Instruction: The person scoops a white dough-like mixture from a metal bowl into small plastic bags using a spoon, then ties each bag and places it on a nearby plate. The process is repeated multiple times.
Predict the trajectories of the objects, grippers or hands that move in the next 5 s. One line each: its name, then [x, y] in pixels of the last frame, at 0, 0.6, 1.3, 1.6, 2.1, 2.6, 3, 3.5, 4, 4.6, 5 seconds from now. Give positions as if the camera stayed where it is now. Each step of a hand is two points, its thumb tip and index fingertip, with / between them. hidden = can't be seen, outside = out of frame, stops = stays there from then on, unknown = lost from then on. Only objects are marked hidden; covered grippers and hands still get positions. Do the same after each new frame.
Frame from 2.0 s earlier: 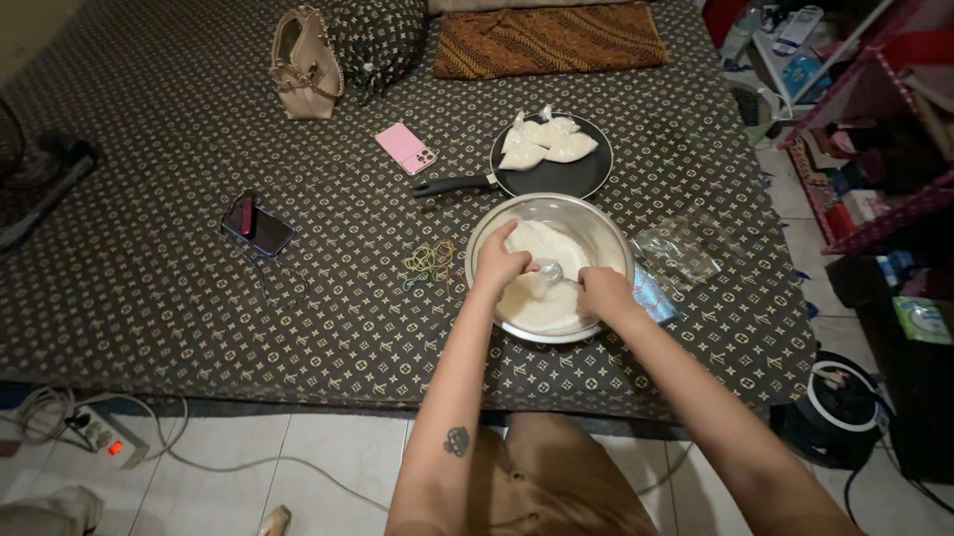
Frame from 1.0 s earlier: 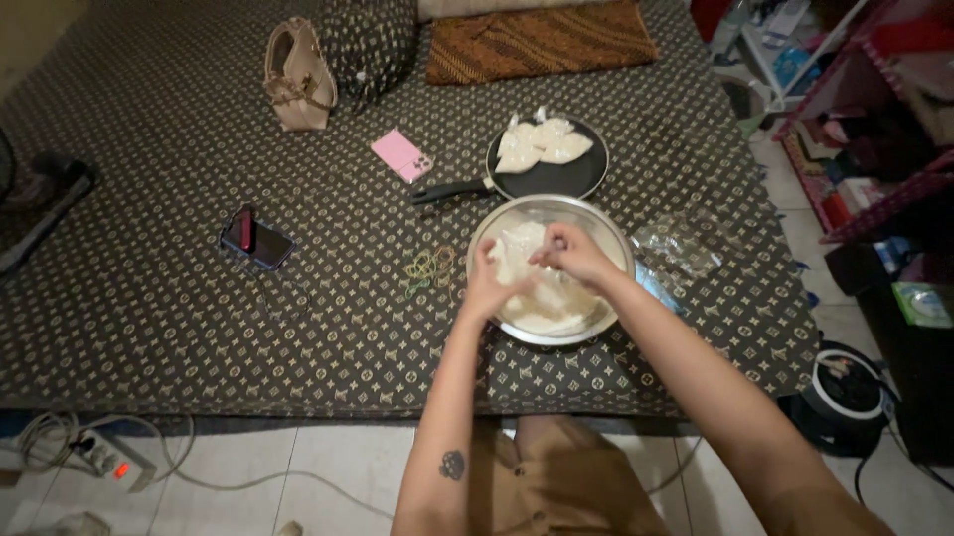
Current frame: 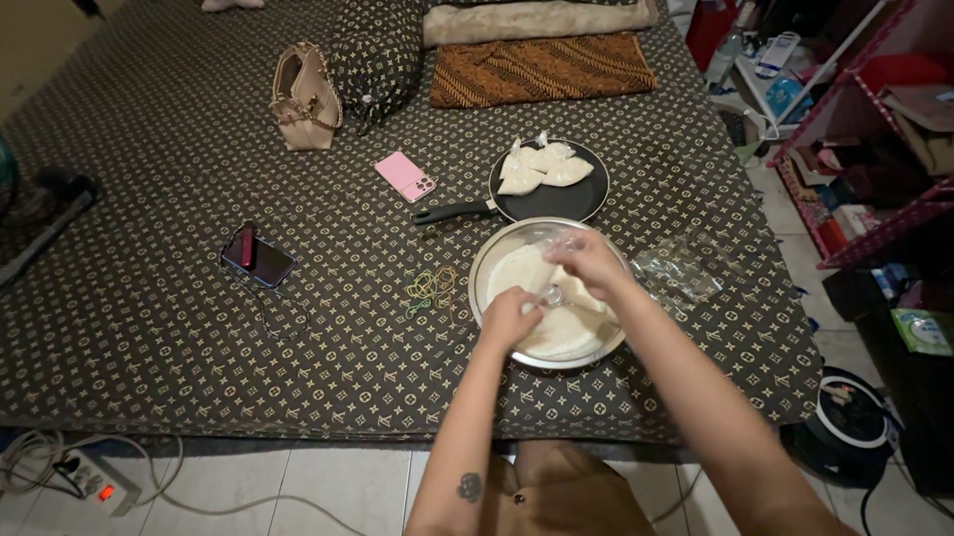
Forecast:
small plastic bag of white mixture: [544, 283] [543, 271] [540, 270] [544, 272] [559, 280] [562, 275] [563, 291] [551, 279] [539, 284] [538, 290] [556, 290]
left hand: [540, 313]/[540, 302] [544, 297]/[545, 296] [535, 295]/[539, 294] [535, 295]/[539, 292] [549, 296]/[551, 296] [556, 297]/[558, 296] [555, 290]/[558, 294] [538, 289]/[540, 290] [507, 295]/[510, 292] [530, 298]/[525, 293] [558, 299]/[553, 293]
right hand: [548, 257]/[550, 252] [566, 246]/[563, 236] [589, 212]/[581, 204] [598, 199]/[595, 190] [569, 222]/[570, 220] [565, 234]/[565, 232] [548, 280]/[549, 265] [582, 239]/[599, 217] [616, 256]/[616, 248] [577, 284]/[577, 283] [570, 295]/[588, 288]

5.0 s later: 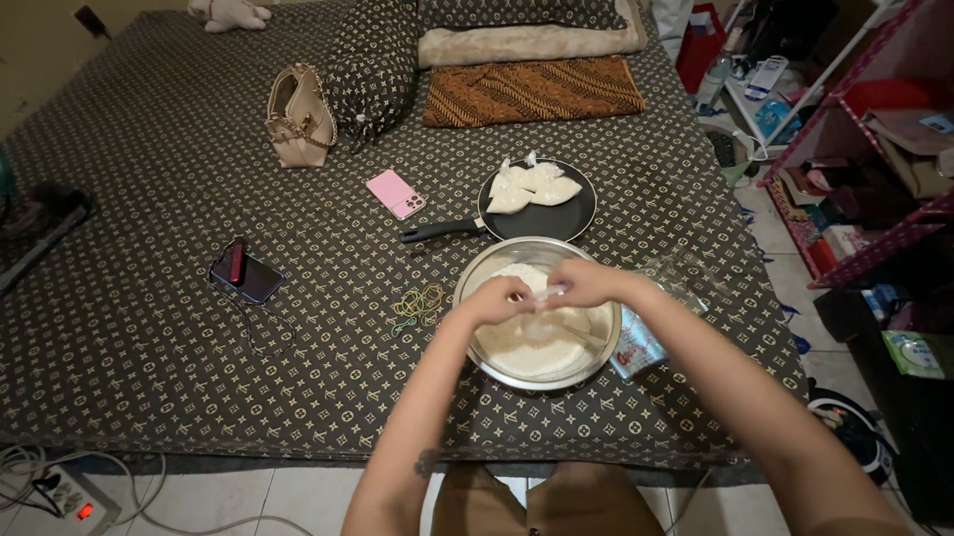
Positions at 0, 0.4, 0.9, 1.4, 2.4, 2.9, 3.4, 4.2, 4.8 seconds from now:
small plastic bag of white mixture: [534, 302] [530, 259] [560, 214] [543, 264] [524, 149] [559, 176] [527, 137] [530, 129] [534, 122]
left hand: [535, 311]/[531, 304] [520, 249]/[518, 242] [539, 214]/[544, 204] [539, 246]/[538, 239] [524, 190]/[523, 185] [548, 215]/[544, 214] [527, 184]/[530, 180] [529, 157]/[528, 135] [543, 144]/[538, 123]
right hand: [547, 307]/[565, 300] [565, 266]/[564, 283] [570, 238]/[565, 254] [546, 238]/[544, 247] [526, 159]/[531, 150] [562, 153]/[558, 146] [535, 160]/[534, 153] [538, 159]/[540, 153] [549, 133]/[550, 130]

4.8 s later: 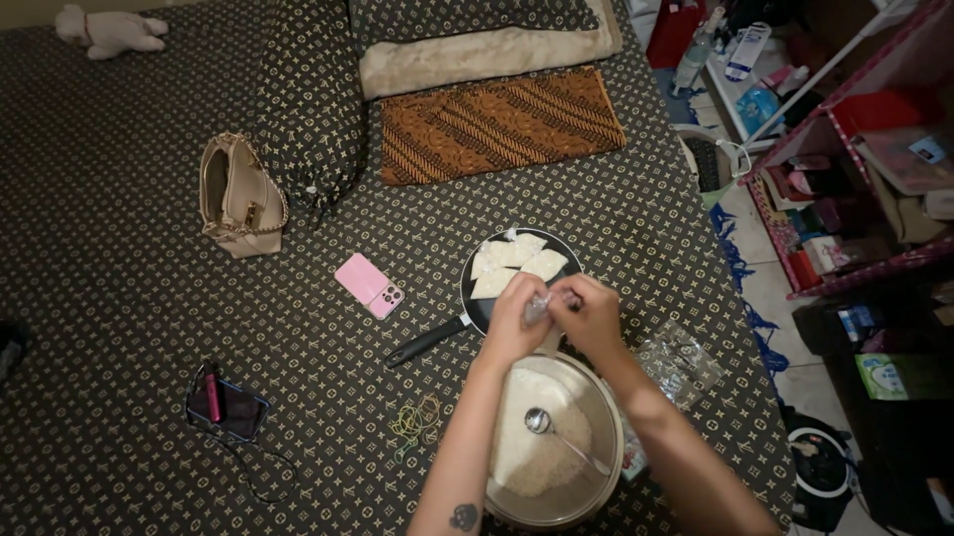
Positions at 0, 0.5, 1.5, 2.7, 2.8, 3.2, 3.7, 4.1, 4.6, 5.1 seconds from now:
small plastic bag of white mixture: [544, 325] [542, 331] [524, 312] [516, 280] [522, 278] [532, 277] [539, 254] stops
empty clear plastic bag: [677, 366] [677, 366] [677, 366] [677, 366] [677, 366] [664, 373] [686, 467] outside outside outside
left hand: [549, 315]/[543, 297] [548, 320]/[535, 298] [517, 317]/[508, 300] [544, 311]/[525, 274] [546, 309]/[528, 272] [557, 326]/[553, 291] [603, 418]/[611, 398] outside/[616, 505] outside outside
right hand: [554, 296]/[555, 289] [558, 283]/[558, 277] [526, 313]/[529, 303] [621, 284]/[616, 276] [664, 299]/[665, 289] [681, 358]/[687, 347] [688, 450]/[694, 447] outside outside outside

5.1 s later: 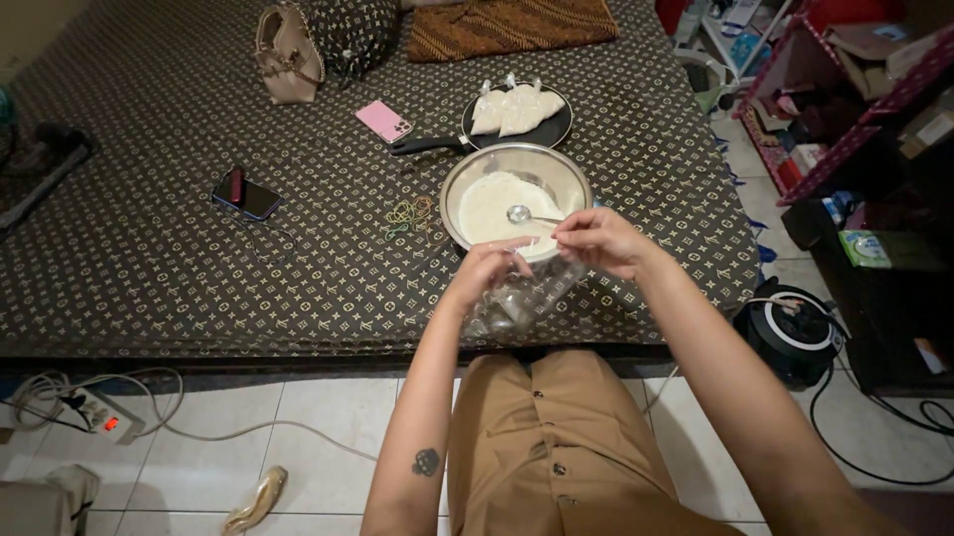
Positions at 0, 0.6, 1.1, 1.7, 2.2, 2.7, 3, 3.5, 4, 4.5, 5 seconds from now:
empty clear plastic bag: [525, 290] [492, 281] [483, 214] [475, 127] [480, 121] [481, 70] [475, 86] [479, 121] [477, 126] stops
left hand: [510, 259]/[533, 241] [512, 217]/[511, 218] [508, 180]/[511, 173] [485, 152]/[481, 147] [493, 143]/[491, 142] [491, 130]/[477, 120] [474, 146]/[466, 130] [483, 169]/[475, 163] [481, 166]/[472, 153] [487, 174]/[467, 157] [468, 175]/[476, 152]
right hand: [562, 239]/[556, 235] [536, 227]/[539, 209] [536, 188]/[540, 177] [503, 153]/[510, 146] [501, 150]/[501, 151] [488, 142]/[501, 143] [513, 146]/[525, 145] [502, 162]/[504, 159] [504, 163]/[505, 160] [503, 168]/[504, 153] [488, 182]/[489, 174]

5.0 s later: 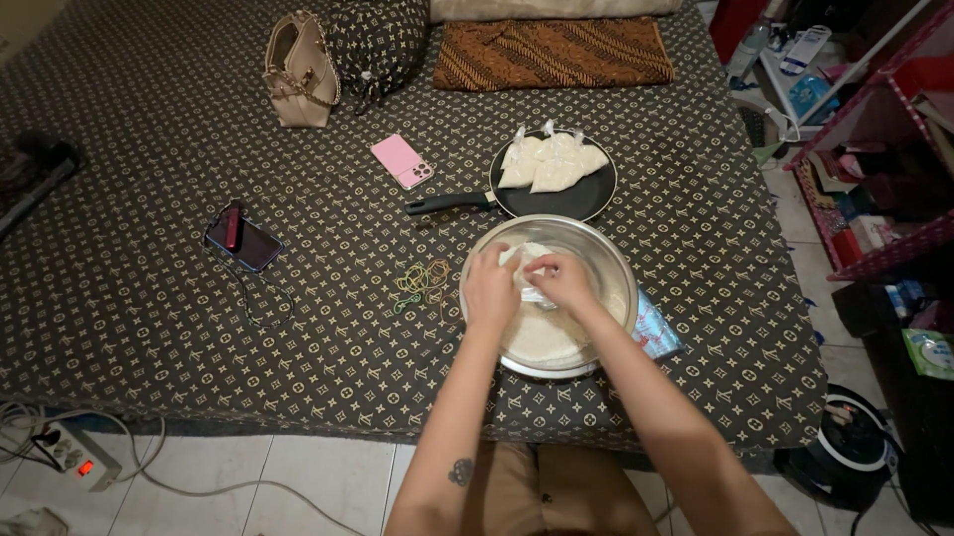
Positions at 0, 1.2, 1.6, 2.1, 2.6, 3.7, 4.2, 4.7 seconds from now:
metal spoon: hidden [544, 323] [537, 284] [590, 309] [525, 280] [549, 260] [562, 314] [551, 284]
empty clear plastic bag: [529, 277] [467, 243] [474, 253] stops
left hand: [509, 281]/[520, 256] [464, 271]/[450, 247] [469, 279]/[455, 250] stops
right hand: [527, 280]/[529, 269] [573, 331]/[552, 318] [560, 298]/[549, 288] [609, 342]/[615, 337] [549, 292]/[539, 280] [569, 275]/[562, 272] [590, 314]/[575, 312] [581, 291]/[559, 282]

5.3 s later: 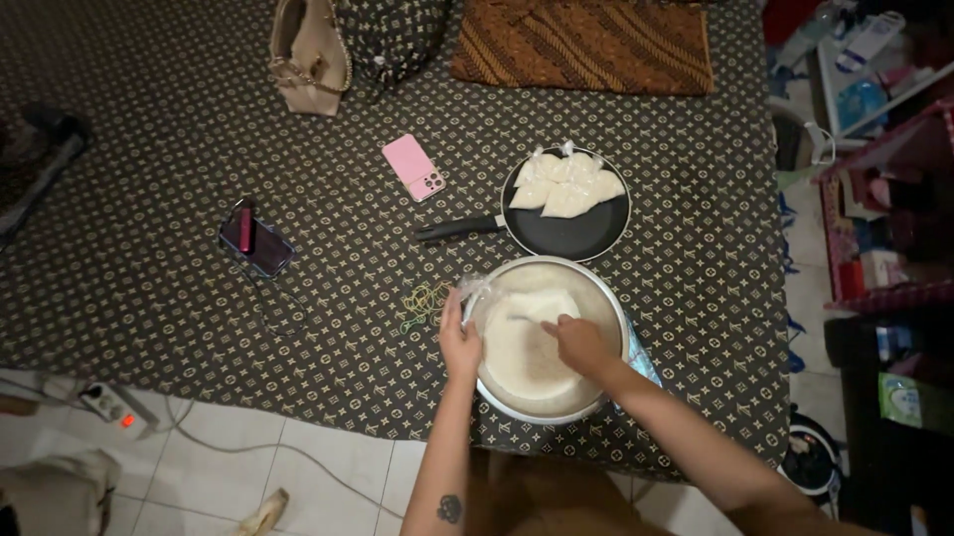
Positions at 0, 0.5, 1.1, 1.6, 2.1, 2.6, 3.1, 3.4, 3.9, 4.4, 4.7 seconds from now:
metal spoon: [534, 322] [538, 363] [566, 291] [553, 307] [541, 321] [537, 328] [567, 323] [564, 331] [551, 332] [543, 345] [559, 327]
empty clear plastic bag: [477, 293] [471, 306] [474, 325] [480, 327] [472, 332] [477, 316] [476, 312] [472, 300] [488, 314] [497, 324] [502, 313]
left hand: [469, 323]/[455, 289] [459, 329]/[457, 294] [459, 353]/[454, 317] [469, 354]/[461, 327] [463, 357]/[450, 329] [462, 341]/[458, 311] [460, 336]/[456, 308] [464, 327]/[453, 304] [462, 329]/[474, 305] [476, 334]/[481, 312] [481, 329]/[484, 301]
right hand: [568, 339]/[544, 327] [560, 380]/[545, 365] [581, 311]/[578, 307] [544, 367]/[545, 370] [558, 330]/[553, 332] [547, 332]/[549, 331] [577, 330]/[573, 330] [579, 340]/[576, 339] [571, 349]/[565, 345] [557, 360]/[552, 356] [574, 346]/[570, 339]

